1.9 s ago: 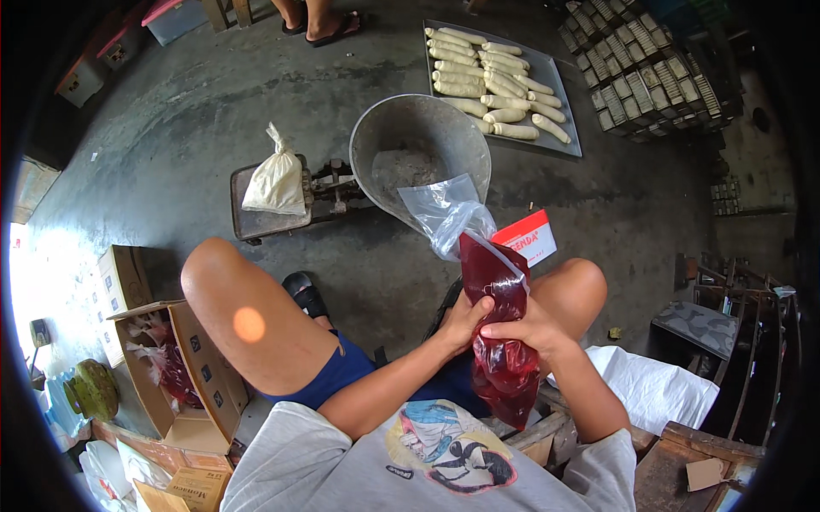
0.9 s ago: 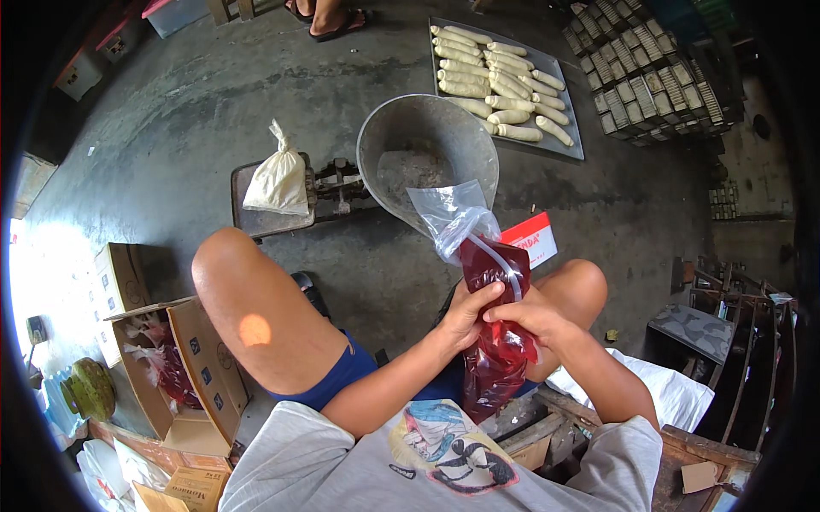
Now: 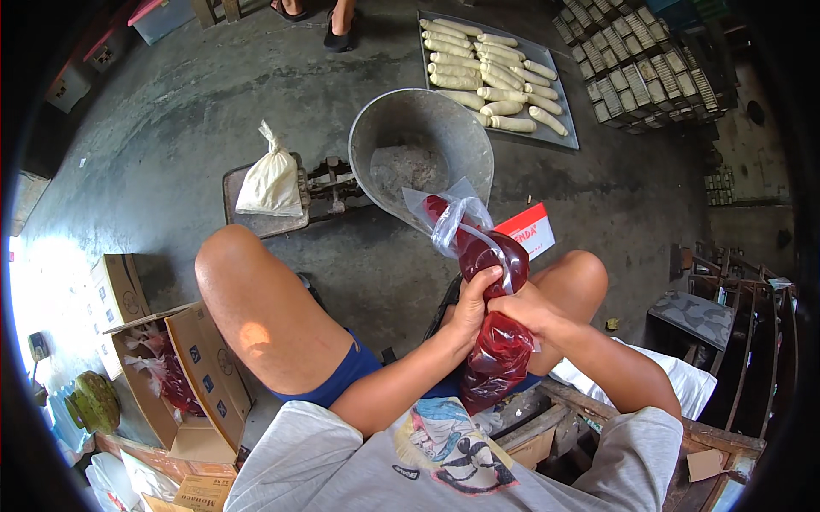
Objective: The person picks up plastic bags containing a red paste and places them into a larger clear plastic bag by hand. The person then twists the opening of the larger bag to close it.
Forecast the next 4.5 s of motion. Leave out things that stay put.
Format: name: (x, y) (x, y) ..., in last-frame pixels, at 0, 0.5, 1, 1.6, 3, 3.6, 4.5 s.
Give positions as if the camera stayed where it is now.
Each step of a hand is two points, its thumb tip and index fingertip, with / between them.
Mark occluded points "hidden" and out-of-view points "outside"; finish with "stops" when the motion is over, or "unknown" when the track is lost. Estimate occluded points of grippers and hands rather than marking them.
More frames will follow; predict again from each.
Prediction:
large bag of red paste: (497, 320) (500, 318) (496, 319) (492, 319) (524, 313) (491, 286) (499, 294)
left hand: (493, 267)/(506, 261) (504, 278)/(512, 271) (501, 271)/(506, 260) (500, 271)/(510, 263) (505, 315)/(507, 269) (515, 282)/(505, 265) (522, 290)/(513, 268)
right hand: (488, 304)/(478, 283) (503, 287)/(492, 270) (485, 304)/(474, 282) (485, 306)/(476, 289) (510, 336)/(513, 293) (485, 305)/(480, 286) (486, 321)/(484, 293)

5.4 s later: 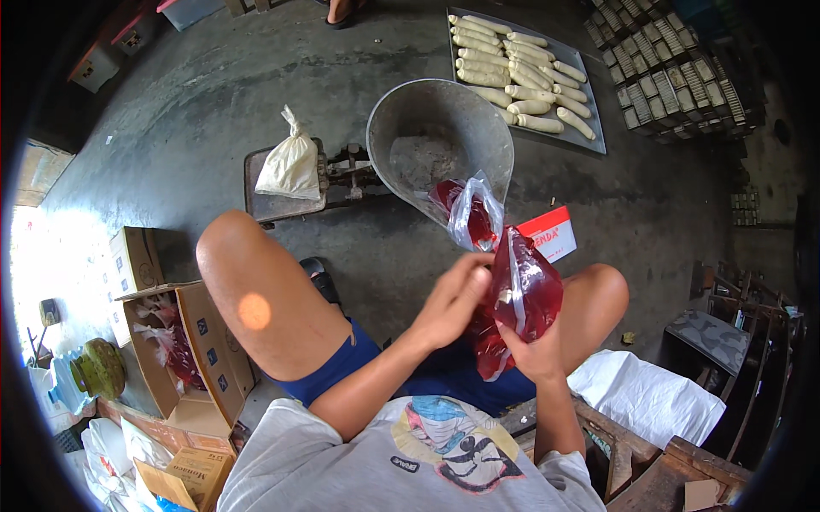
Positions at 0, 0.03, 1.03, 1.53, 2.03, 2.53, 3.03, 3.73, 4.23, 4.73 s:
large bag of red paste: (520, 297) (519, 299) (497, 280) (507, 287) (508, 291) (502, 289) (490, 298) (471, 333) (469, 328) (403, 286)
left hand: (499, 282)/(494, 247) (486, 276)/(476, 238) (522, 280)/(514, 262) (531, 286)/(523, 264) (531, 289)/(525, 268) (525, 283)/(518, 265) (511, 310)/(505, 275) (476, 365)/(484, 305) (481, 347)/(475, 287) (423, 285)/(401, 252)
right hand: (497, 323)/(518, 284) (497, 325)/(520, 287) (488, 304)/(492, 292) (493, 312)/(497, 296) (495, 316)/(501, 296) (489, 312)/(494, 297) (473, 340)/(488, 301) (581, 335)/(496, 287) (588, 330)/(489, 303) (559, 277)/(505, 248)

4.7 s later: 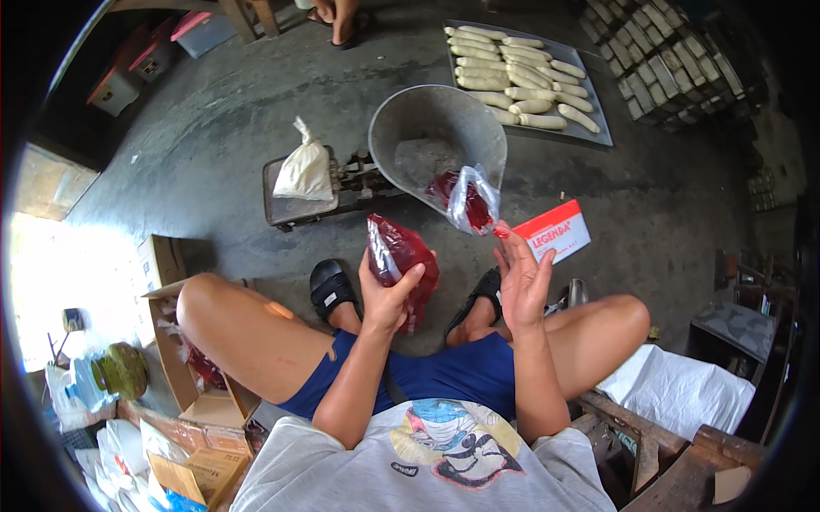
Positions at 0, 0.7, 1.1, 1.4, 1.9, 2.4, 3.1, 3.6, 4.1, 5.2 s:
large bag of red paste: (402, 265) (407, 273) (406, 277) (407, 273) (406, 285) stops
left hand: (424, 267)/(403, 239) (434, 270)/(406, 257) (414, 285)/(384, 277) (413, 278)/(388, 277) (443, 220)/(463, 220) (443, 224)/(459, 226) (450, 195)/(441, 191) (451, 204)/(443, 203) (453, 214)/(446, 212) (431, 116)/(425, 106)
right hand: (558, 253)/(503, 230) (552, 260)/(516, 229) (526, 258)/(506, 223) (474, 260)/(489, 221) (471, 255)/(489, 219) (560, 271)/(524, 244) (527, 186)/(491, 189) (532, 199)/(517, 190) (501, 210)/(492, 192) (540, 145)/(559, 111)

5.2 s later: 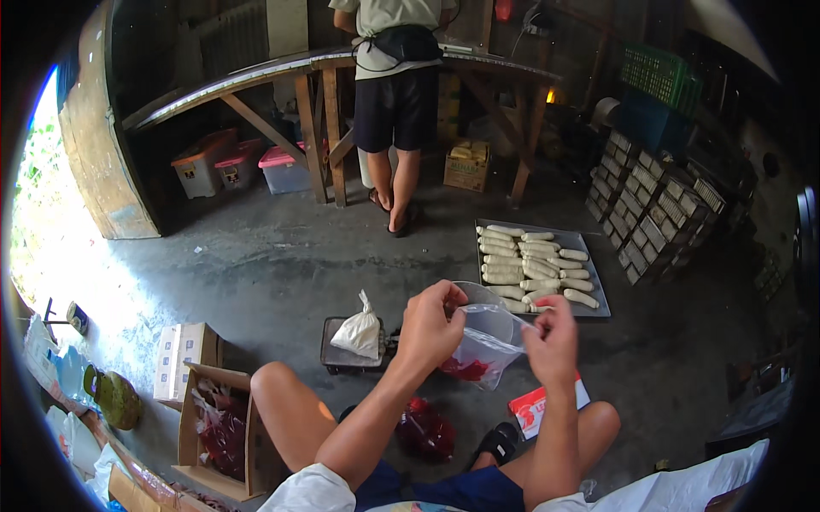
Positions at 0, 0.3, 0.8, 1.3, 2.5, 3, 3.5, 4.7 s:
small clear bag with red paste: (482, 346) (468, 348) (482, 380) (451, 456) (504, 429) (564, 431) (478, 396) (434, 402)
left hand: (461, 303)/(458, 297) (440, 310)/(439, 305) (467, 335)/(454, 337) (471, 453)/(482, 433) (487, 457)/(496, 445) (496, 476)/(514, 470) (484, 435)/(490, 433) (411, 403)/(423, 405)
right hand: (524, 319)/(536, 296) (511, 328)/(516, 295) (434, 398)/(430, 366) (437, 461)/(406, 438) (469, 442)/(456, 432) (596, 375)/(557, 429) (455, 427)/(464, 416) (411, 409)/(422, 414)

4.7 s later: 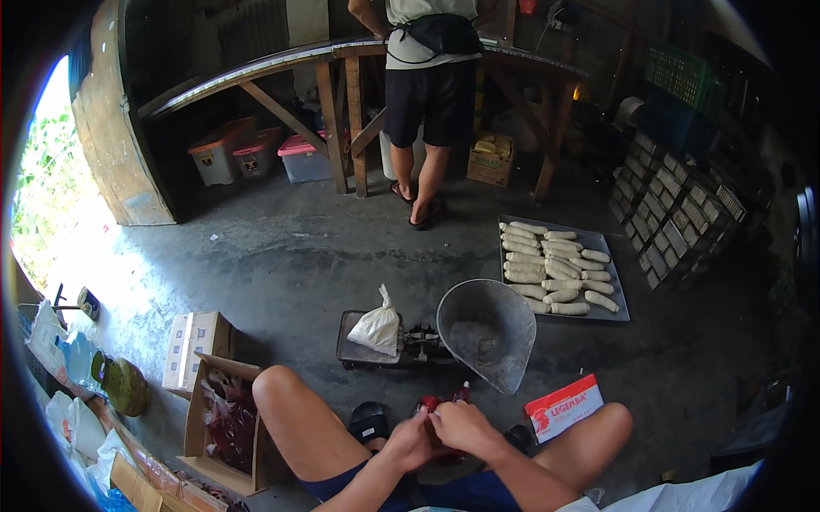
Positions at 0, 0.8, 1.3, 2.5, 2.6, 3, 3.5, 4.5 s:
small clear bag with red paste: (451, 407) (473, 405) (419, 395) (486, 412) (482, 408) (487, 427) (461, 423) hidden
left hand: (427, 407)/(440, 409) (452, 429)/(464, 420) (440, 415)/(434, 406) (481, 396)/(481, 392) (483, 396)/(480, 393) (486, 405)/(492, 383) (448, 402)/(449, 419) (232, 389)/(224, 390)
right hand: (428, 414)/(439, 418) (457, 383)/(449, 378) (446, 404)/(446, 401) (483, 392)/(487, 386) (486, 388)/(494, 384) (488, 389)/(508, 385) (475, 413)/(491, 403) (583, 349)/(581, 359)

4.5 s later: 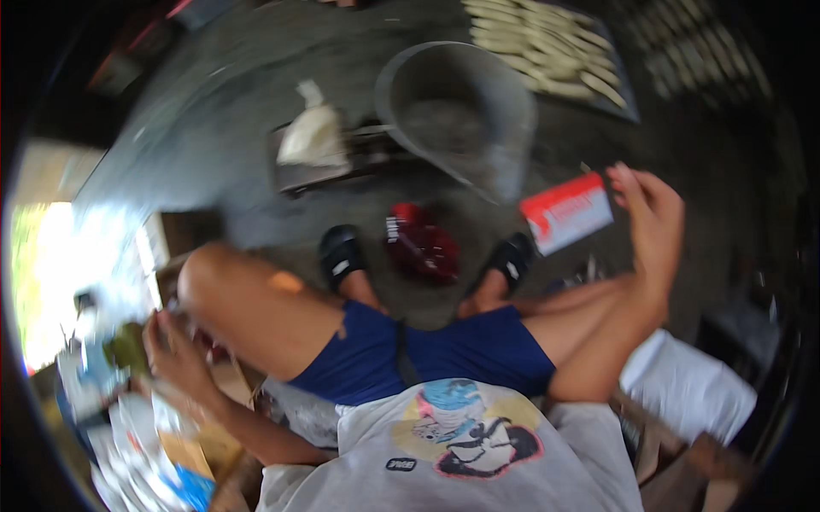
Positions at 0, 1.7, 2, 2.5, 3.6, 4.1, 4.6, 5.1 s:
empty clear plastic bag: hidden (517, 283) (440, 203) (431, 187) (379, 158) (402, 255) (413, 171) (402, 173)
left hand: (166, 312)/(165, 313) (509, 298)/(502, 262) (467, 237)/(413, 198) (368, 207)/(355, 211) (346, 193)/(337, 187) (363, 294)/(367, 328) (401, 223)/(371, 208) (361, 193)/(351, 186)
right hand: (621, 168)/(613, 180) (531, 279)/(549, 240) (468, 223)/(481, 223) (494, 198)/(500, 161) (424, 191)/(430, 171) (523, 268)/(491, 257) (470, 220)/(490, 196) (466, 194)/(474, 176)

